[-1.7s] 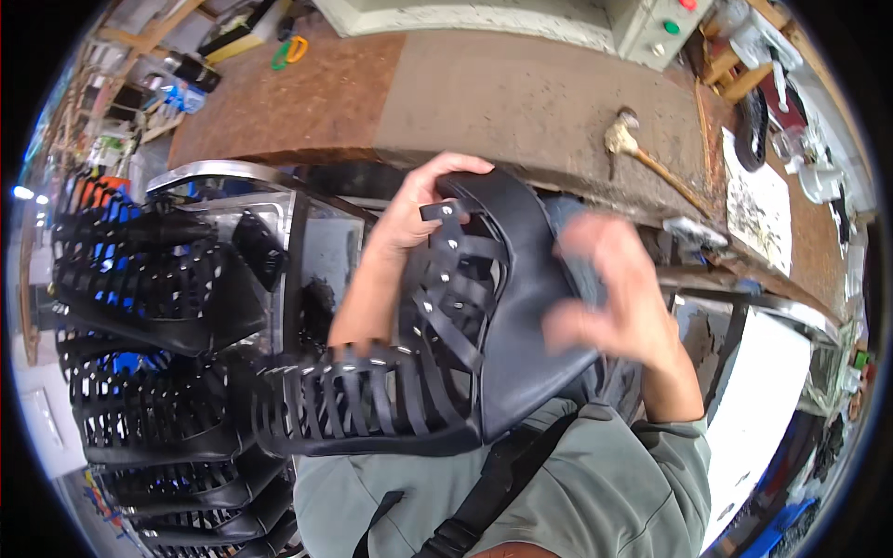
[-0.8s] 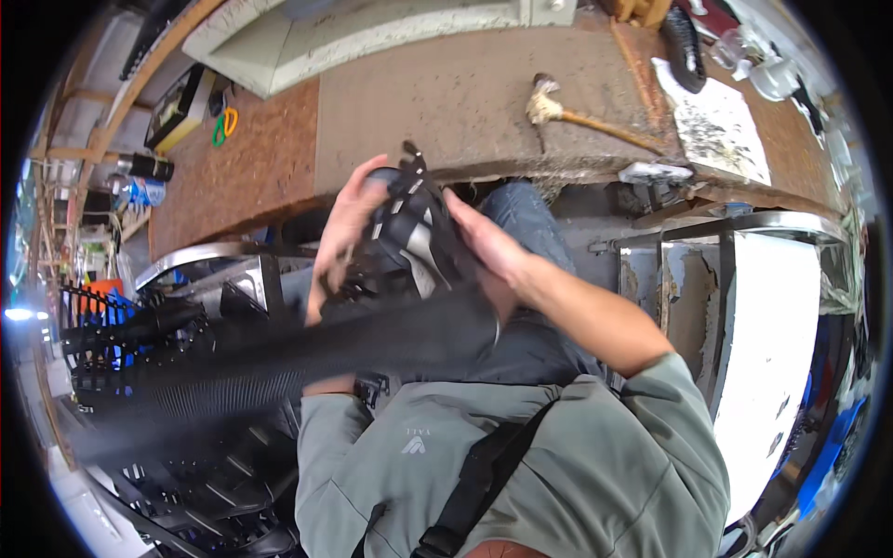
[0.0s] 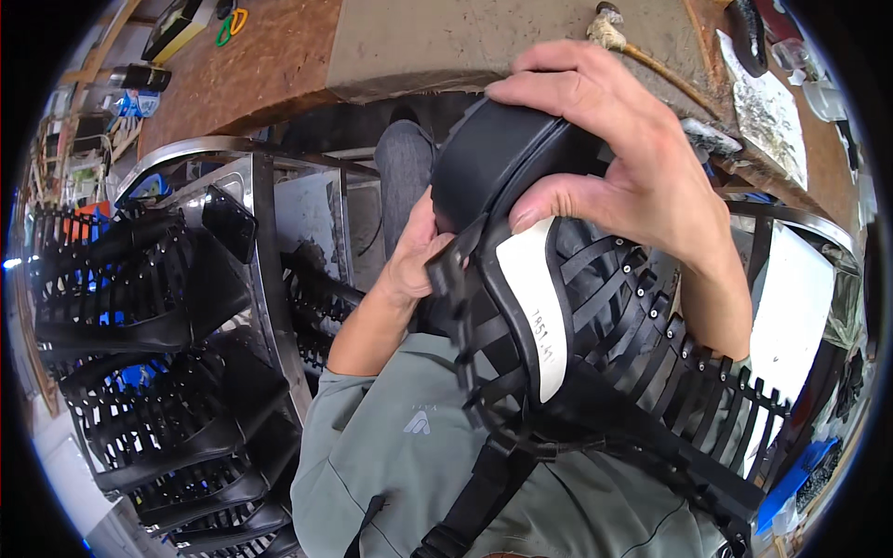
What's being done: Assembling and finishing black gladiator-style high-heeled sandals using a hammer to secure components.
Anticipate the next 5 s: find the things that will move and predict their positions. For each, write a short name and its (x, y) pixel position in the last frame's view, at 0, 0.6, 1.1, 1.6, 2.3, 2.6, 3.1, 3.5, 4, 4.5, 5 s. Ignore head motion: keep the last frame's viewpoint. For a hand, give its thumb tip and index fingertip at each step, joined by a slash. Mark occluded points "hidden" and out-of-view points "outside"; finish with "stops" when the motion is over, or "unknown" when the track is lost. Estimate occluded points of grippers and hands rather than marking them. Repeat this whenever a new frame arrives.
black gladiator wedge sandal: (558, 314) (544, 246) (512, 235) (494, 260) (473, 273) (440, 253) (487, 264) (485, 265) (497, 268) (502, 263) (506, 257)
wooden-handled hammer: (631, 52) (631, 52) (625, 44) (487, 85) (549, 271) (503, 161) (607, 210) (636, 273) (636, 259) (642, 222) (616, 200)
left hand: (462, 224)/(490, 159) (466, 195)/(466, 123) (360, 186)/(409, 154) (390, 227)/(400, 143) (389, 229)/(402, 157) (383, 123)/(436, 81) (436, 118)/(468, 92) (397, 153)/(438, 134) (409, 141)/(449, 127) (454, 124)/(466, 86) (458, 117)/(472, 97)
right hand: (527, 213)/(507, 95) (511, 166)/(513, 64) (630, 69)/(600, 45) (538, 46)/(489, 54) (534, 299)/(504, 259) (548, 154)/(518, 133) (600, 267)/(563, 255) (611, 329)/(581, 309) (613, 291)/(586, 274) (623, 262)/(590, 227) (626, 244)/(589, 237)

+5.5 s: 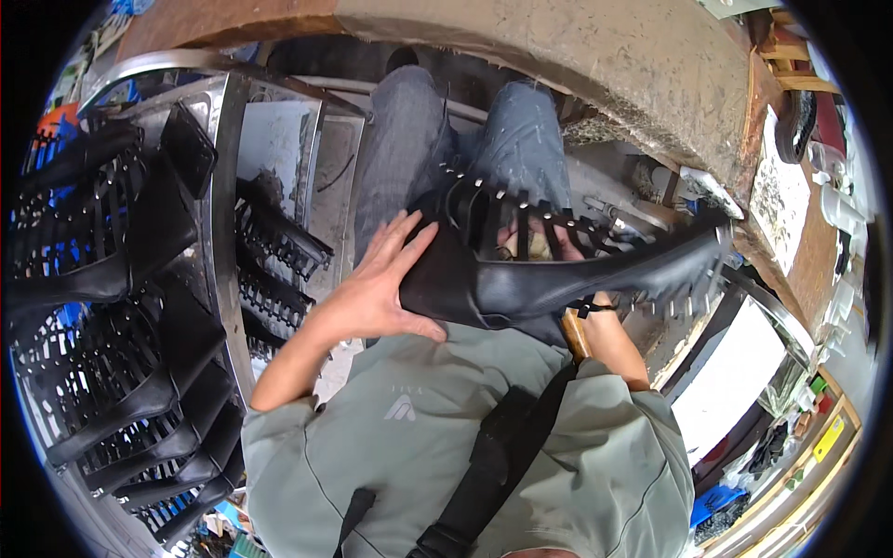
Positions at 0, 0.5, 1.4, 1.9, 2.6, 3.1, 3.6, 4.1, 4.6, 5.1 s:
black gladiator wedge sandal: (516, 272) (582, 334) (577, 362) (538, 210) (571, 231) (538, 222) (521, 215) (512, 220) (571, 222) (523, 242)
wooden-handled hammer: (547, 279) hidden hidden (654, 244) (663, 291) (656, 347) (628, 356) (606, 382) (635, 415) (596, 444)
left hand: (438, 317)/(442, 225) (480, 358)/(501, 254) (466, 367)/(488, 293) (571, 129)/(563, 111) (613, 172)/(546, 166) (550, 113)/(527, 142) (508, 110)/(512, 124) (462, 78)/(483, 97) (434, 257)/(448, 177) (414, 239)/(433, 196)
right hand: (548, 224)/(518, 226) (641, 216)/(614, 200) (631, 124)/(601, 115) (712, 156)/(615, 143) (682, 295)/(639, 246) (601, 370)/(598, 317) (592, 375)/(579, 335) (556, 368)/(567, 353) (628, 415)/(569, 355) (568, 439)/(569, 424)

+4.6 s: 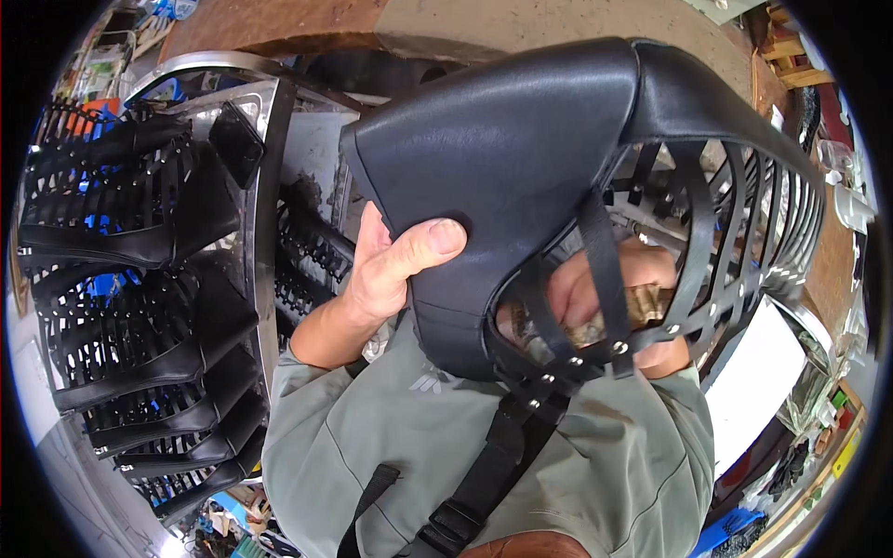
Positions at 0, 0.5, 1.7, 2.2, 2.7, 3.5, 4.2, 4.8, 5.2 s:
black gladiator wedge sandal: (572, 195) (533, 218) (537, 206) (463, 133) (446, 63) (463, 125) (544, 157) (542, 173) (555, 177)
wooden-handled hammer: (625, 314) (618, 384) (607, 313) (614, 191) (676, 87) stops
left hand: (454, 222)/(467, 163) (438, 211)/(456, 183) (444, 197)/(469, 170) (372, 124)/(442, 120) (312, 103)/(385, 68) (362, 106)/(448, 97) (305, 355)/(300, 184) (201, 211)/(280, 126) (390, 290)/(336, 212)
right hand: (635, 367)/(575, 310) (580, 403)/(580, 383) (554, 349)/(538, 316) (572, 189)/(563, 163) (605, 143)/(604, 103) (612, 121)/(590, 71) (693, 186)/(657, 117) (715, 229)/(688, 126) (699, 208)/(667, 127)

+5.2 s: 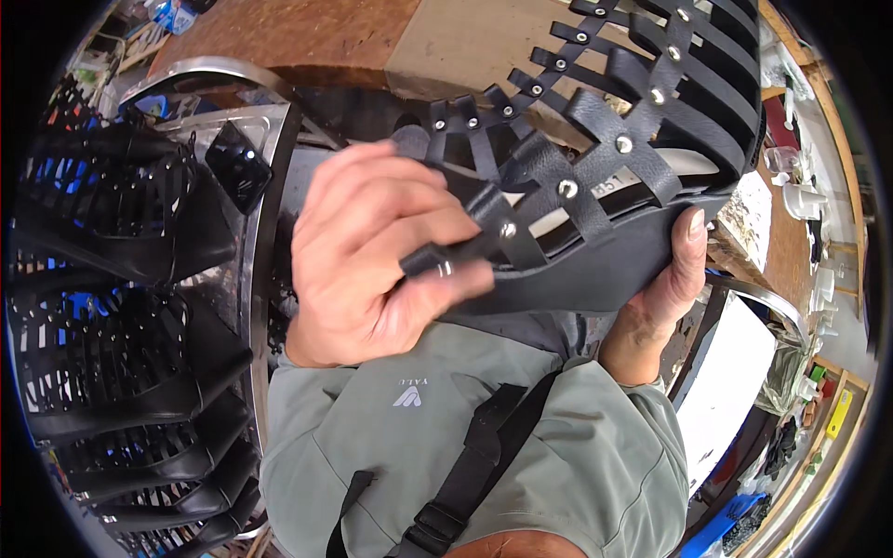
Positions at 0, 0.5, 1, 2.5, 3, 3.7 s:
left hand: (485, 285)/(434, 215) (511, 246)/(482, 206) (531, 221)/(502, 220) (180, 4)/outside unknown
right hand: (689, 213)/(655, 160) (674, 218)/(658, 159) (681, 235)/(661, 174) unknown

